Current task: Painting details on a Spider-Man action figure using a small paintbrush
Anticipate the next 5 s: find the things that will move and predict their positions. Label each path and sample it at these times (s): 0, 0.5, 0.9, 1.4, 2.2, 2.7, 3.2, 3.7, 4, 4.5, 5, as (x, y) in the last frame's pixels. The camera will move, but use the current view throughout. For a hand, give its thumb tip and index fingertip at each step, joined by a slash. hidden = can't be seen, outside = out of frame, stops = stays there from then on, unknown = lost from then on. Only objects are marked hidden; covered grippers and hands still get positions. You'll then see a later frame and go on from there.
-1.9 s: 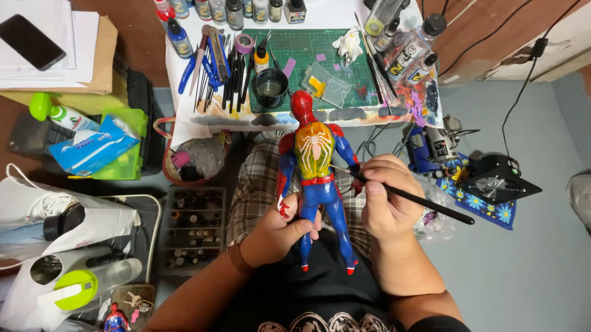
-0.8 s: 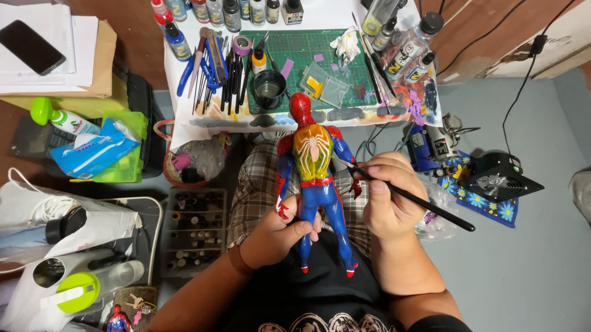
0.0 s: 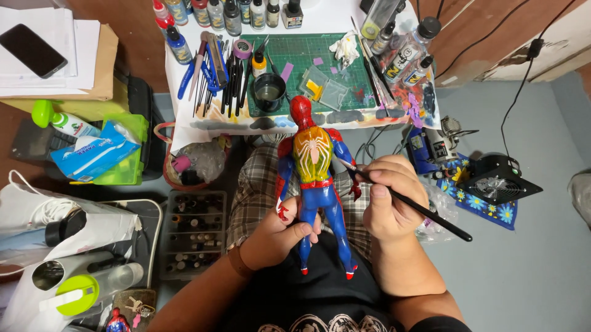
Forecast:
large Spider-Man action figure: (316, 173) (316, 174) (326, 172) (323, 170) (318, 172) (323, 174) (325, 178) stops
long black paintbrush: (406, 200) (401, 199) (399, 218) (361, 232) (406, 225) (425, 222) (419, 248) (403, 243) (402, 241) (408, 244) (411, 245)
left hand: (316, 221)/(316, 225) (311, 227)/(315, 223) (319, 226)/(314, 224) (318, 223)/(318, 210) (312, 222)/(310, 226) (304, 218)/(292, 212) (292, 217)/(302, 192) (287, 218)/(302, 194) stops
right hand: (377, 185)/(371, 178) (373, 185)/(370, 176) (379, 212)/(375, 196) (337, 218)/(333, 207) (386, 220)/(382, 205) (403, 218)/(406, 204) (384, 230)/(384, 217) (368, 220)/(371, 211) (369, 222)/(371, 211) (372, 222)/(374, 210) (374, 222)/(376, 211)

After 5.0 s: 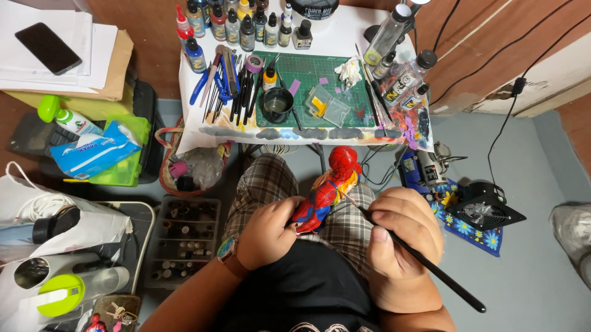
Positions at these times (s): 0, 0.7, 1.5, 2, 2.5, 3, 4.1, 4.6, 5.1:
large Spider-Man action figure: (327, 193) (326, 194) (312, 184) (314, 190) (317, 193) (318, 195) (245, 136) (171, 113) (171, 111)
long black paintbrush: (411, 251) (427, 233) (435, 225) (425, 226) (424, 227) (418, 228) (395, 160) (299, 95) (297, 92)
left hand: (288, 230)/(303, 203) (299, 226)/(304, 202) (303, 227)/(303, 228) (305, 232)/(307, 227) (306, 235)/(308, 232) (308, 236)/(308, 233) (272, 182)/(279, 184) (197, 161)/(204, 156) (188, 162)/(196, 158)
right hand: (377, 228)/(378, 218) (394, 213)/(390, 209) (415, 214)/(415, 202) (406, 214)/(408, 203) (400, 213)/(403, 203) (394, 212)/(395, 204) (381, 154)/(383, 151) (288, 103)/(289, 97) (289, 101)/(288, 96)

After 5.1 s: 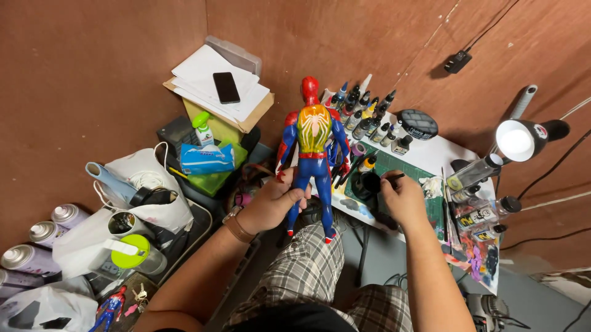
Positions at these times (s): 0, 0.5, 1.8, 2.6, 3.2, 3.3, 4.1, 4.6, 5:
large Spider-Man action figure: (312, 152) (306, 170) (299, 177) (297, 188) (290, 194) (289, 193) (286, 171) (288, 166) (288, 164)
left hand: (305, 190)/(307, 190) (307, 193)/(322, 193) (306, 215)/(326, 220) (291, 210)/(323, 231) (278, 201)/(316, 239) (284, 198)/(315, 235) (284, 198)/(312, 214) (290, 198)/(314, 205) (288, 191)/(314, 202)

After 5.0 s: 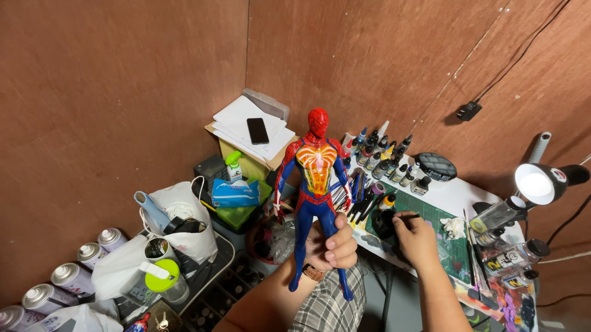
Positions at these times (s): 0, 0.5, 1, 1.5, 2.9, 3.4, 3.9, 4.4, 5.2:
large Spider-Man action figure: (316, 193) (350, 204) (355, 210) (358, 217) (408, 215) (443, 245) (441, 245) (342, 216) (376, 235)
long black paintbrush: (404, 218) (424, 220) (420, 224) (484, 234) (469, 252) (469, 252) (469, 252) (469, 252) (462, 249)
left hand: (315, 217)/(338, 226) (339, 221)/(367, 229) (346, 236)/(360, 231) (350, 236)/(363, 239) (395, 239)/(396, 223) (413, 252)/(423, 247) (427, 285)/(433, 268) (348, 259)/(348, 258) (367, 274)/(373, 265)
right hand: (398, 219)/(394, 222) (415, 220)/(415, 218) (410, 223)/(409, 221) (474, 232)/(474, 230) (446, 268)/(442, 258) (414, 296)/(409, 280) (410, 280)/(413, 274) (449, 283)/(449, 278) (459, 267)/(467, 261)

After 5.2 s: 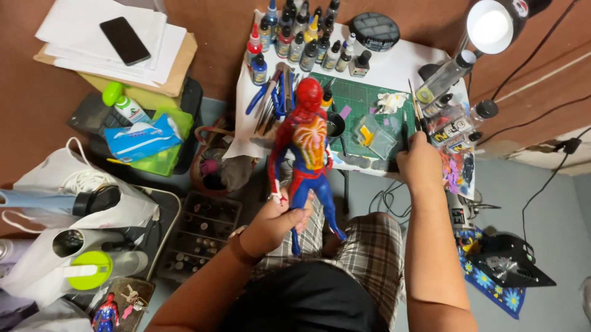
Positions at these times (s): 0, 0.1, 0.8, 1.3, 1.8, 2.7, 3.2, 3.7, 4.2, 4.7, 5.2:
large Spider-Man action figure: (308, 161) (314, 161) (333, 168) (358, 185) (364, 193) (317, 174) (318, 174) (320, 168) (328, 158) (339, 160) (359, 173)
long black paintbrush: (406, 134) (405, 137) (454, 154) (422, 223) (416, 244) (396, 107) (398, 103) (406, 107) (412, 117) (435, 137) (459, 168)
left hand: (307, 212)/(312, 198) (311, 211)/(316, 200) (321, 215)/(324, 202) (336, 224)/(348, 210) (344, 231)/(353, 226) (300, 218)/(309, 210) (302, 218)/(311, 206) (302, 215)/(309, 208) (319, 203)/(324, 198) (329, 199)/(335, 194) (345, 209)/(354, 208)
right hand: (405, 153)/(412, 143) (405, 156)/(409, 145) (441, 158)/(455, 151) (440, 243)/(435, 231) (418, 252)/(418, 244) (391, 104)/(395, 113) (391, 103)/(398, 117) (403, 101)/(404, 112) (422, 108)/(414, 115) (461, 135)/(447, 134) (478, 173)/(469, 168)

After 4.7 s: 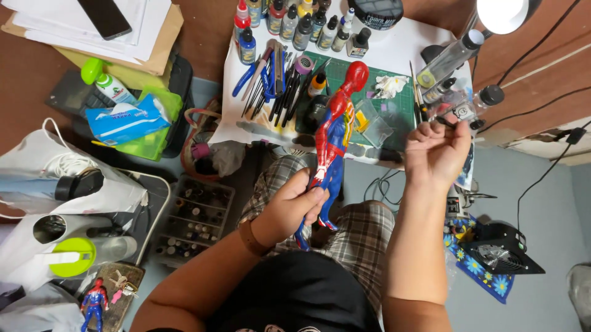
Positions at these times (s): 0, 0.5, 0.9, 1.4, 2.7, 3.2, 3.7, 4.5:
large Spider-Man action figure: (332, 148) (355, 161) (357, 166) (367, 174) stops
long black paintbrush: (438, 124) (462, 157) (470, 165) (476, 175) (490, 182) (488, 183) (484, 182) (482, 183)
left hand: (321, 190)/(327, 184) (338, 200)/(348, 199) (341, 204)/(347, 206) (342, 206)/(358, 208) (345, 208)/(360, 211) (346, 208)/(356, 211) stops
right hand: (466, 122)/(451, 121) (482, 165)/(473, 158) (491, 172)/(482, 165) (497, 181)/(488, 178) (510, 189)/(502, 186) (509, 190)/(502, 187) (505, 190)/(498, 184) (503, 190)/(494, 187)

